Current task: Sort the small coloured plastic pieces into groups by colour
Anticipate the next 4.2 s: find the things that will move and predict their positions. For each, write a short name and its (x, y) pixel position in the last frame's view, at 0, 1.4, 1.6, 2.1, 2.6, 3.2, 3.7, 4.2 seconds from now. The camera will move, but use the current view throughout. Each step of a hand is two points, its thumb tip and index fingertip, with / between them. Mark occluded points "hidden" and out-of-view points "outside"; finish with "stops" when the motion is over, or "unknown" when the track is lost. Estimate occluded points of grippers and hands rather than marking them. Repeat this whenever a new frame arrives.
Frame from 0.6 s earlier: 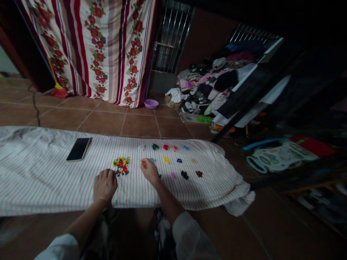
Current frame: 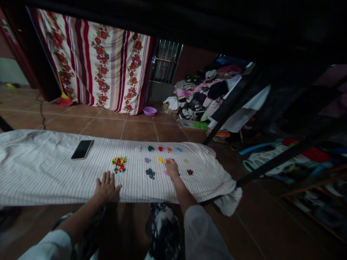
small yellow plastic piece: hidden hidden hidden hidden hidden hidden (121, 162) (132, 163)
right hand: (167, 163)/(165, 161) (165, 163)/(162, 157) (167, 163)/(163, 158) (143, 169)/(140, 166) (127, 171)/(123, 169) (121, 166)/(120, 167) (121, 166)/(120, 166) (133, 164)/(131, 163)

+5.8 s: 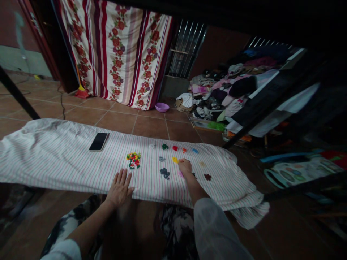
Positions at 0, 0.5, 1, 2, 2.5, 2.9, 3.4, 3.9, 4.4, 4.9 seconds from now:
small yellow plastic piece: hidden hidden hidden hidden hidden (139, 158) (139, 156) (150, 157) (177, 157) (178, 160)
left hand: (132, 188)/(131, 174) (132, 188)/(130, 174) (132, 188)/(131, 174) (129, 174)/(126, 165) (125, 167)/(122, 159) stops
right hand: (181, 163)/(178, 162) (180, 163)/(178, 160) (181, 162)/(178, 159) (151, 164)/(146, 163) (144, 161)/(140, 161) (141, 161)/(138, 160) (141, 161)/(139, 161) (152, 160)/(149, 157) (179, 159)/(176, 157) (180, 162)/(177, 159)

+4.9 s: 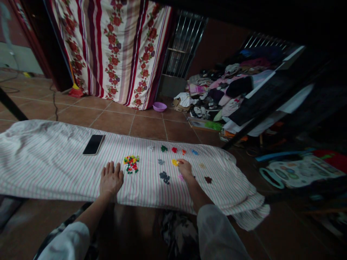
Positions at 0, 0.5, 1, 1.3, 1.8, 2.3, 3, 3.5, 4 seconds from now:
small yellow plastic piece: hidden hidden hidden hidden (134, 159) (135, 159) (154, 158) (176, 160) (177, 160)
right hand: (180, 164)/(177, 161) (180, 163)/(176, 158) (175, 158)/(171, 155) (152, 158)/(148, 157) (135, 162)/(134, 162) (137, 163)/(135, 162) (154, 159)/(153, 159) (178, 159)/(177, 160) (179, 161)/(176, 158)

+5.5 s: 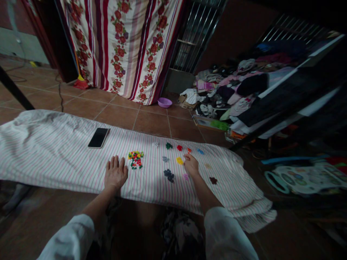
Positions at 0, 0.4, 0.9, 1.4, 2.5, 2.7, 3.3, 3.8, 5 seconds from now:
small yellow plastic piece: hidden hidden (139, 154) (139, 154) (166, 154) (180, 157) (181, 159) (181, 158) hidden
right hand: (187, 160)/(183, 156) (170, 155)/(167, 152) (143, 158)/(138, 157) (141, 158)/(137, 156) (167, 156)/(165, 154) (181, 158)/(179, 156) (184, 161)/(180, 159) (184, 159)/(180, 158) (143, 166)/(139, 163)

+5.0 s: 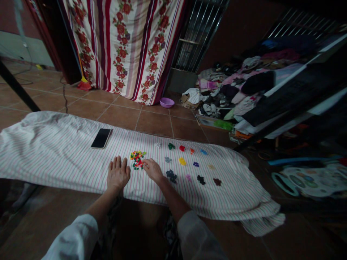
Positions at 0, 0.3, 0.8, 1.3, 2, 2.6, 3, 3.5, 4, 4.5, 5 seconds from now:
small orange plastic piece: (142, 163) (142, 163) (143, 163) (144, 163) (158, 155) (192, 151) (193, 151) (192, 151) hidden hidden hidden
right hand: (146, 166)/(141, 164) (145, 166)/(142, 164) (145, 167)/(143, 165) (145, 166)/(144, 165) (158, 157)/(157, 156) (194, 156)/(192, 155) (193, 153)/(193, 153) (195, 155)/(192, 154) (180, 152)/(176, 151) (150, 157)/(145, 155) (142, 158)/(140, 156)

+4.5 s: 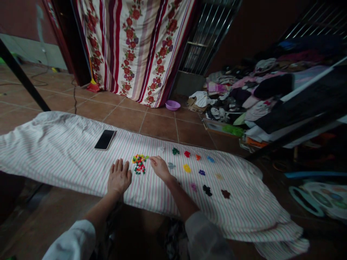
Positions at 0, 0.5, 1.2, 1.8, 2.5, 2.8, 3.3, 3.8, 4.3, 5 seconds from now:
small orange plastic piece: hidden (144, 159) (144, 160) (149, 159) (196, 159) (199, 159) (199, 159) hidden hidden hidden
right hand: (152, 162)/(148, 159) (144, 162)/(143, 160) (144, 162)/(143, 161) (150, 160)/(149, 159) (195, 161)/(194, 158) (199, 162)/(199, 160) (199, 162)/(200, 159) (200, 161)/(199, 158) (167, 156)/(163, 154) (145, 161)/(142, 158)

